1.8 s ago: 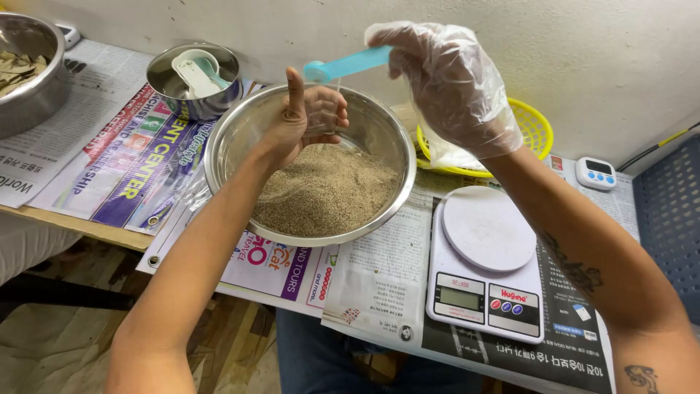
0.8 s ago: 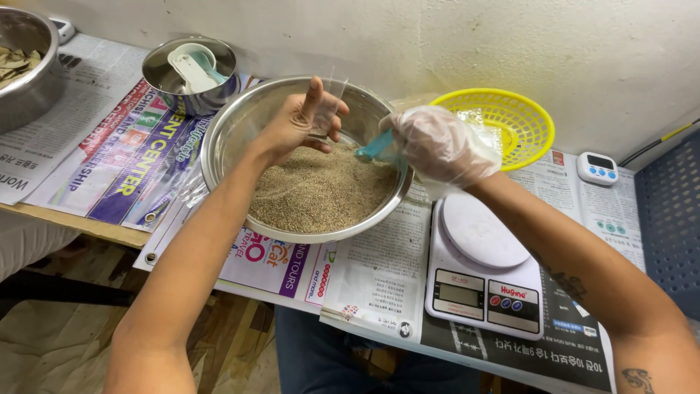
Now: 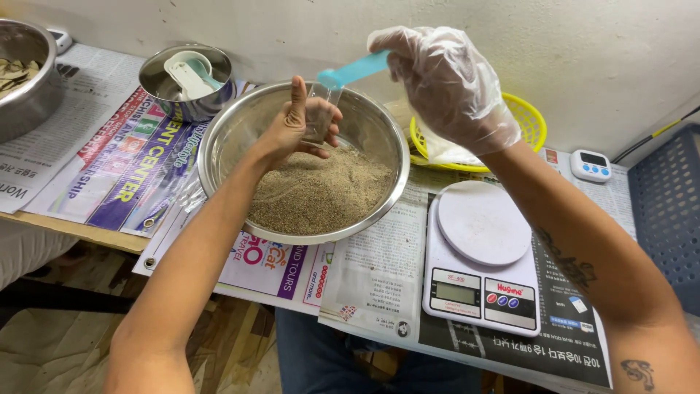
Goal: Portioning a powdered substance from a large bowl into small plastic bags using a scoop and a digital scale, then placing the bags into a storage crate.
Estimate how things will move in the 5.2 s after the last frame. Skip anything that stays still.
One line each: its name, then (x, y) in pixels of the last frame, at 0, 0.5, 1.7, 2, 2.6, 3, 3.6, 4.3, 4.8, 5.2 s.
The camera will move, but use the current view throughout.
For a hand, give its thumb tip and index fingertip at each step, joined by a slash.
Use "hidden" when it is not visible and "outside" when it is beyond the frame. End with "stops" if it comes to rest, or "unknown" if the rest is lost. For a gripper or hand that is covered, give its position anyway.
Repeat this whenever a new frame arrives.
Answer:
blue plastic measuring scoop: (355, 70) (383, 128) (378, 166) stops
small clear plastic bag: (319, 114) (305, 74) (489, 185) (490, 191) (482, 198) (480, 200) (487, 209) stops
left hand: (296, 81)/(340, 122) (304, 65)/(330, 71) (485, 205)/(483, 180) (490, 199)/(484, 195) (474, 193)/(469, 191) (476, 192)/(469, 191) (485, 217)/(481, 211) (482, 204)/(471, 208) (481, 206)/(467, 204) (481, 213)/(471, 206)
right hand: (398, 50)/(372, 47) (400, 122)/(419, 116) (495, 193)/(494, 184) (491, 194)/(489, 189) (489, 210)/(482, 209) (491, 210)/(487, 208) (496, 205)/(491, 205) (508, 207)/(503, 196) (485, 215)/(480, 202) (482, 214)/(485, 204)

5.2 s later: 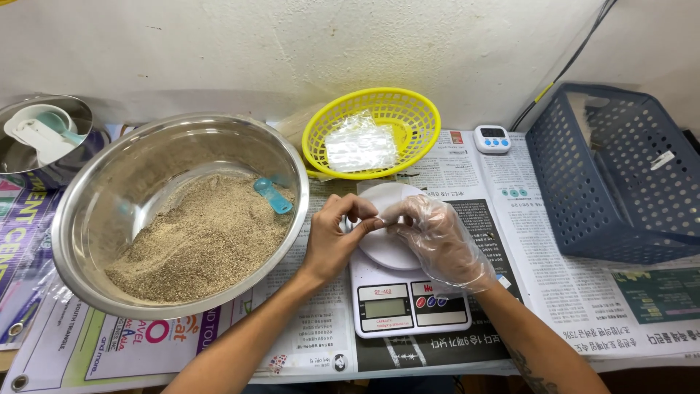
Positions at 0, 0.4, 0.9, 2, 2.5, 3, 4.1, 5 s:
small clear plastic bag: (385, 213) (383, 208) (382, 205) (392, 226) (390, 221) (390, 221) (390, 221) (365, 216)
left hand: (385, 221)/(374, 215) (385, 222)/(374, 208) (382, 222)/(368, 201) (382, 218)/(376, 221) (380, 219)/(373, 220) (373, 211)/(362, 192) (373, 213)/(370, 201) (356, 216)/(352, 213)
right hand: (385, 222)/(385, 211) (388, 212)/(390, 211) (387, 227)/(386, 224) (410, 222)/(414, 211) (416, 325)/(415, 293) (425, 323)/(420, 298) (410, 197)/(408, 199) (406, 207)/(403, 204)

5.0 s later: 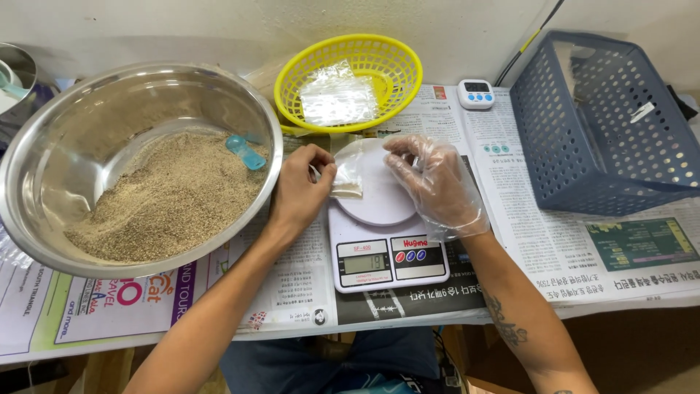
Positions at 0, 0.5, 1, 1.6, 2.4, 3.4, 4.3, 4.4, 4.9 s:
small clear plastic bag: (347, 170) (363, 163) (372, 166) (376, 173) (372, 172) (373, 172) (370, 161) (375, 158) (439, 164)
left hand: (337, 170)/(333, 166) (354, 155)/(346, 149) (338, 146)/(329, 133) (342, 151)/(336, 141) (345, 154)/(344, 160) (366, 178)/(338, 142) (366, 159)/(362, 152) (374, 165)/(369, 155) (424, 175)/(421, 165)
right hand: (386, 153)/(384, 150) (379, 158)/(379, 134) (392, 160)/(396, 137) (390, 166)/(394, 152) (413, 132)/(404, 160) (393, 156)/(389, 170) (382, 164)/(382, 157) (384, 162)/(384, 157) (433, 173)/(430, 165)

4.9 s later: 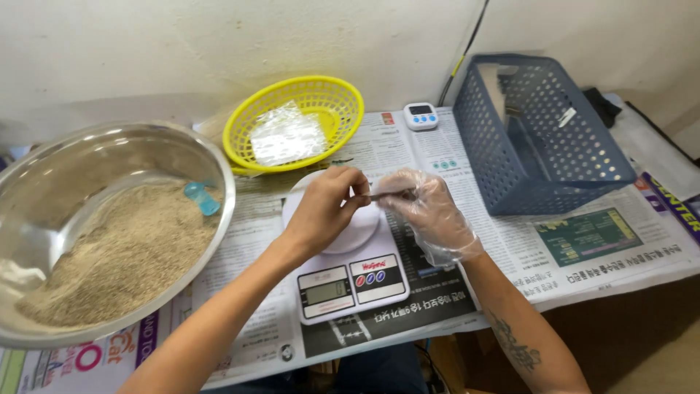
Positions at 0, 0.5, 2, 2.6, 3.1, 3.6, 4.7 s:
small clear plastic bag: (381, 189) (485, 142) (515, 101) hidden hidden hidden hidden
left hand: (370, 201)/(364, 193) (476, 155)/(474, 139) (520, 60)/(539, 56) (518, 74)/(534, 52) (405, 53)/(417, 50) (270, 153)/(261, 135) (296, 107)/(255, 64)
right hand: (373, 200)/(371, 192) (492, 144)/(493, 136) (526, 119)/(517, 116) (527, 108)/(517, 104) (516, 70)/(509, 66) (339, 124)/(337, 121) (306, 92)/(306, 95)

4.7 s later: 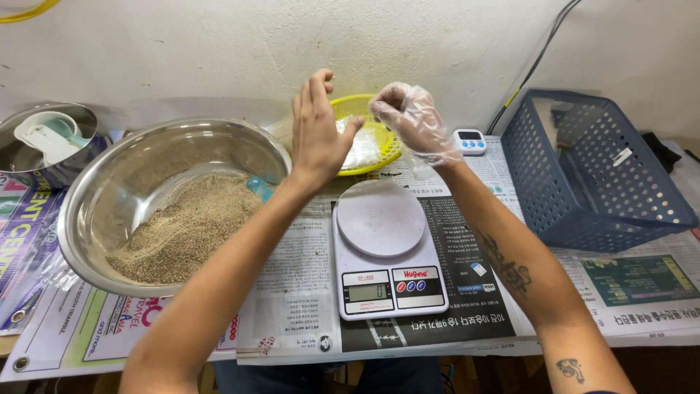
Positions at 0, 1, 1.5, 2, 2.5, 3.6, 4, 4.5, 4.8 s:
small clear plastic bag: (366, 118) (365, 186) (362, 186) (368, 185) (366, 191) (356, 203) (356, 211) (364, 219) (298, 193)
left hand: (362, 120)/(334, 79) (365, 194)/(352, 197) (366, 191)/(352, 197) (368, 191)/(353, 201) (364, 191)/(359, 196) (369, 219)/(367, 173) (361, 222)/(363, 206) (361, 226)/(364, 208) (303, 194)/(299, 184)
right hand: (373, 107)/(372, 111) (363, 190)/(368, 173) (367, 189)/(368, 180) (372, 184)/(373, 185) (364, 196)/(371, 188) (355, 208)/(352, 204) (351, 220)/(347, 212) (361, 245)/(364, 230) (286, 211)/(286, 205)

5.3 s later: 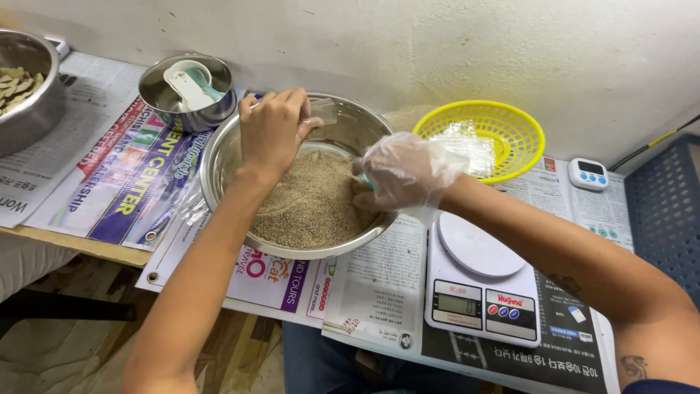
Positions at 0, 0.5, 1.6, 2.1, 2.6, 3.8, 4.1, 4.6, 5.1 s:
blue plastic measuring scoop: (365, 178) (358, 164) (376, 167) (307, 124) (285, 185) (355, 147) (364, 169) (390, 122) (354, 109)
small clear plastic bag: (317, 113) (310, 106) (324, 130) (293, 103) (295, 106) (328, 138) (330, 141) (331, 139) (323, 128)
left hand: (319, 123)/(305, 118) (314, 110)/(297, 117) (316, 142)/(306, 139) (288, 114)/(280, 115) (291, 119)/(279, 118) (318, 142)/(312, 143) (321, 146)/(313, 142) (321, 146)/(314, 144) (345, 134)/(330, 141)
right hand: (355, 190)/(367, 179) (381, 168)/(392, 171) (378, 156)/(397, 168) (344, 100)/(347, 83) (290, 174)/(298, 168) (376, 185)/(380, 172) (362, 169)/(365, 171) (412, 104)/(400, 106) (384, 89)/(366, 84)

